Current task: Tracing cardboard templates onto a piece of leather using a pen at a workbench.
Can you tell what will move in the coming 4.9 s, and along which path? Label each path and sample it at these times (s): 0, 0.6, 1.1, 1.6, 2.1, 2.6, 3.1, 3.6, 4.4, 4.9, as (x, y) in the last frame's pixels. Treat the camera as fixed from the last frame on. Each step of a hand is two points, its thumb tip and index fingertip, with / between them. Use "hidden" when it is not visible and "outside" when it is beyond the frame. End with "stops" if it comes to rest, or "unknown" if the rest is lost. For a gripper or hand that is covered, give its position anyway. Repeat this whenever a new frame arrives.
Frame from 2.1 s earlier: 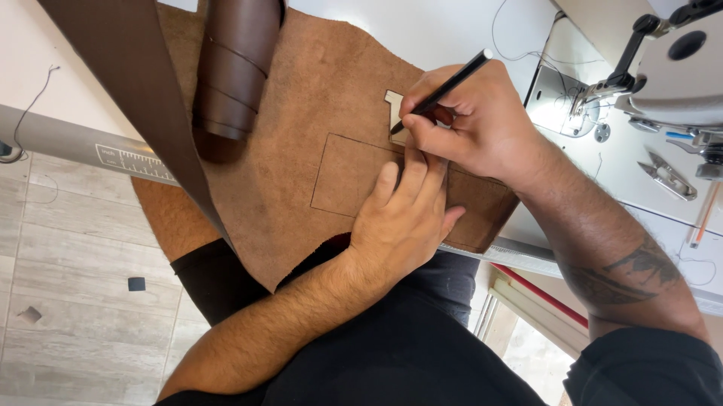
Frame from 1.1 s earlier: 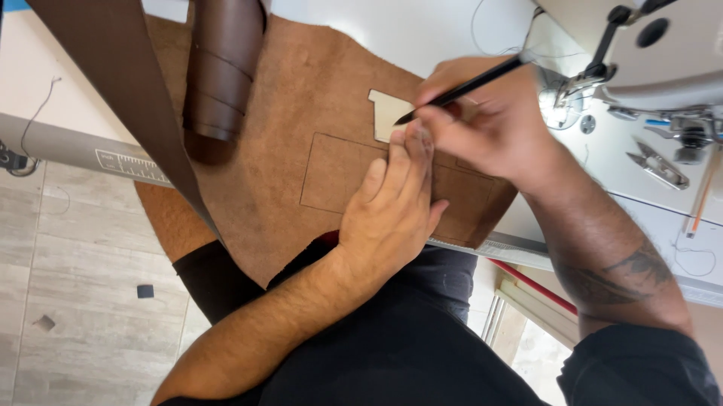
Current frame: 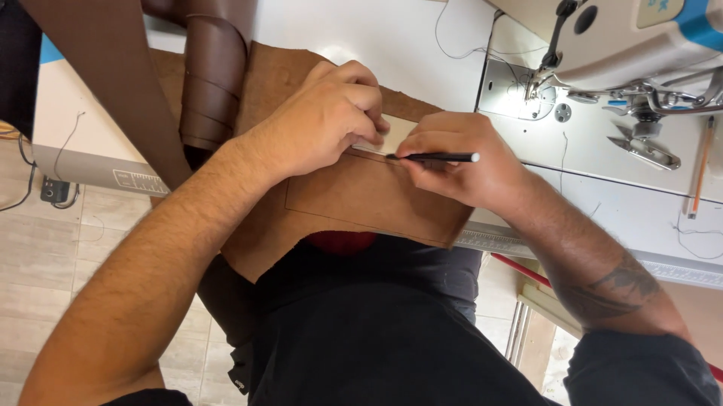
black pen: (434, 157) (406, 159) (402, 160) (419, 158) (449, 162) (451, 123) (459, 103) (465, 104) (469, 106) (468, 99)
left hand: (377, 139)/(382, 146) (371, 137)/(368, 149) (371, 136)/(372, 147) (373, 138)/(378, 148) (356, 136)/(395, 150) (356, 139)/(393, 157) (368, 145)/(393, 154) (364, 148)/(393, 153) stops
right hand: (400, 160)/(400, 160) (376, 160)/(369, 153) (376, 159)/(365, 155) (390, 160)/(384, 157) (412, 164)/(410, 162) (416, 142)/(414, 138) (428, 123)/(428, 122) (433, 122)/(432, 123) (437, 122)/(439, 123) (438, 119)/(439, 120)

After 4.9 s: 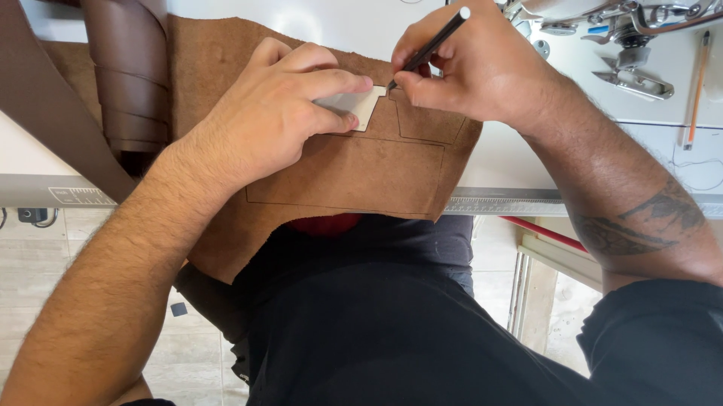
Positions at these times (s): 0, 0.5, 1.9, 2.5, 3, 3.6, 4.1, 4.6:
black pen: (428, 51) (427, 49) (430, 52) (512, 199) (463, 228) stops
small trapezoid cardboard template: (352, 107) (352, 107) (352, 107) (352, 107) (349, 98) outside outside outside
left hand: (319, 124)/(357, 127) (327, 125)/(357, 127) (331, 123)/(358, 126) (329, 132)/(356, 131) (327, 123)/(340, 76) (347, 20)/outside outside outside
right hand: (397, 79)/(399, 80) (397, 77)/(399, 75) (400, 75)/(400, 74) (481, 177)/(478, 169) (446, 217)/(443, 196) (454, 217)/(448, 192) (446, 220)/(448, 190) (452, 218)/(448, 195)

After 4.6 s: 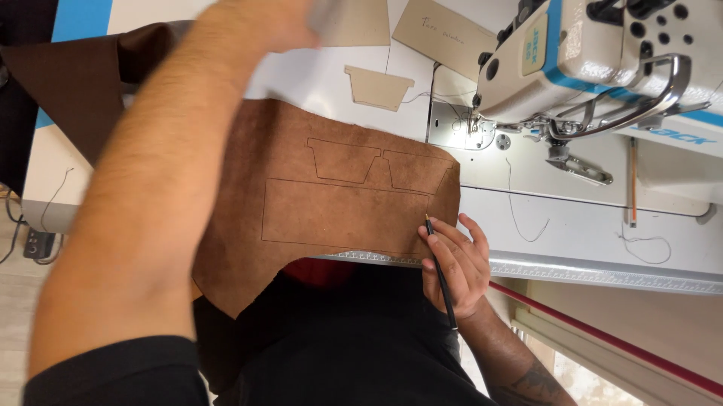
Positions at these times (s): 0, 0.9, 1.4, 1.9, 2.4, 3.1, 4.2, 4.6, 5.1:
black pen: (441, 272) (472, 276) (480, 274) (477, 272) (470, 275) (466, 271) (468, 279) (464, 281) (459, 279)
rectangular cardboard template with handwritten words: (443, 34) (331, 43) (364, 209) (355, 210) (349, 211) (345, 211) (391, 13) (487, 16) (464, 15)
rectangular cardboard template marked 'a': (352, 23) (352, 23) (352, 23) (352, 23) (352, 23) (352, 23) (352, 23) (352, 23) (290, 18)
left hand: (319, 44)/(317, 9) (260, 79)/(243, 16) (311, 236)/(325, 177) (232, 179)/(235, 159) (382, 275)/(375, 187) (379, 253)/(363, 190) (396, 49)/(366, 12) (455, 42)/outside (256, 75)/outside
right hand: (429, 261)/(427, 242) (460, 268)/(454, 244) (470, 264)/(464, 241) (468, 262)/(465, 238) (462, 262)/(457, 238) (456, 260)/(455, 237) (458, 268)/(454, 245) (455, 268)/(450, 248) (449, 266)/(445, 247)

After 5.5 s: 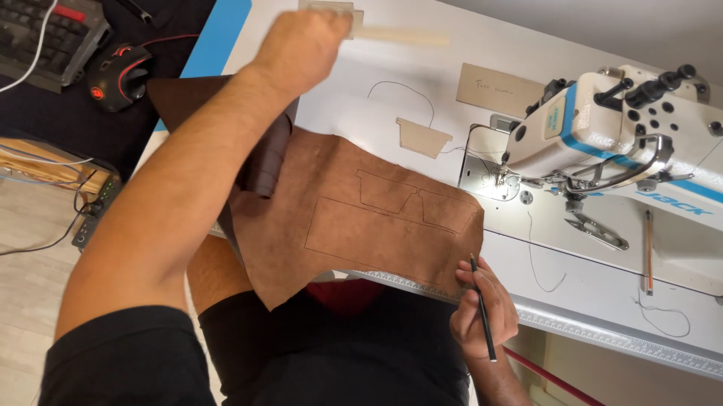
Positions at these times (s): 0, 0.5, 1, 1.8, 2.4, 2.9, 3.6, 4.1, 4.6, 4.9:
black pen: (482, 308) (454, 298) (456, 264) (478, 260) (486, 251) (439, 206) (424, 97) (392, 99) (401, 129) (421, 131)
brown leather piece with rolled end: (305, 197) (305, 197) (296, 197) (290, 150) (288, 165) (242, 192) (271, 153) (260, 137) (285, 162) (276, 151)
rectangular cardboard template marked 'a': (390, 36) (316, 287) (365, 235) (400, 210) (411, 216) (382, 207) (347, 102) (285, 103) (302, 135) (321, 137)
left hand: (311, 35)/(340, 22) (340, 278)/(354, 255) (292, 150)/(284, 75) (126, 119)/(109, 98) (103, 222)/(130, 195) (148, 266)/(166, 287) (210, 226)/(88, 180) (201, 204)/(134, 163) (197, 235)/(112, 185) (105, 180)/(90, 152)
right hand: (474, 293)/(472, 276) (424, 292)/(446, 283) (426, 252)/(444, 266) (451, 248)/(466, 259) (457, 247)/(474, 255) (412, 212)/(429, 216) (406, 99)/(412, 96) (365, 96)/(374, 94) (378, 133)/(387, 135) (399, 135)/(410, 136)

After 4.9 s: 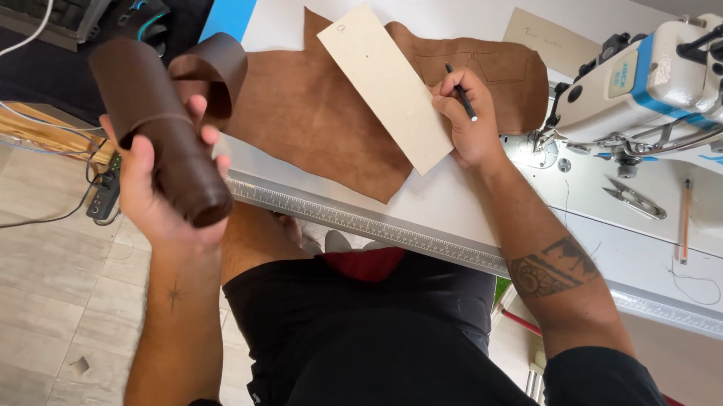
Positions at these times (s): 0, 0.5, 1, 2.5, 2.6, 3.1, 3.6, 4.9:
black pen: (461, 92) (470, 87) (476, 87) (408, 80) (393, 78) (387, 91) (406, 115) (468, 169)
brown leather piece with rolled end: (311, 113) (321, 97) (320, 96) (346, 48) (344, 44) (328, 47) (318, 75) (349, 90)
rectangular cardboard template marked 'a': (387, 89) (399, 73) (405, 73) (347, 107) (338, 104) (328, 109) (350, 144) (357, 145)
left hand: (143, 141)/(123, 112) (189, 74)/(261, 75) (252, 151)/(151, 94) (251, 142)/(213, 112) (244, 130)/(217, 116) (164, 61)/(155, 72) (197, 50)/(197, 15) (362, 189)/(378, 124)
right hand: (437, 97)/(448, 98) (448, 90)/(457, 93) (453, 89)/(461, 90) (389, 94)/(393, 89) (381, 95)/(380, 92) (384, 108)/(380, 107) (398, 131)/(397, 130) (447, 175)/(449, 173)

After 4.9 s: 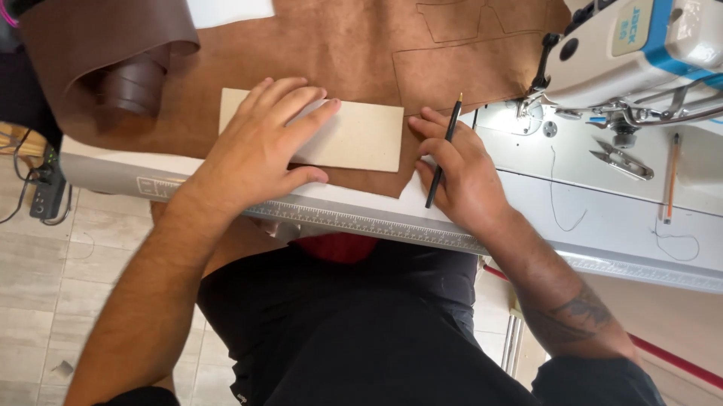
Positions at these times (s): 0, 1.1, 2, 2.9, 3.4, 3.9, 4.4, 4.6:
black pen: (444, 151) (429, 170) (480, 129) (460, 126) (459, 127) (427, 122) (383, 107) (366, 106)
left hand: (325, 181)/(334, 103) (370, 204)/(356, 153) (378, 164)/(381, 142) (390, 171)/(381, 143) (390, 171)/(380, 143) (355, 156)/(366, 143) (357, 170)/(336, 140) (329, 155)/(310, 130)
right hand: (421, 158)/(423, 156) (398, 182)/(409, 181) (436, 126)/(435, 118) (425, 122)/(427, 124) (424, 122)/(425, 125) (395, 118)/(394, 120) (348, 112)/(351, 110) (334, 111)/(337, 106)

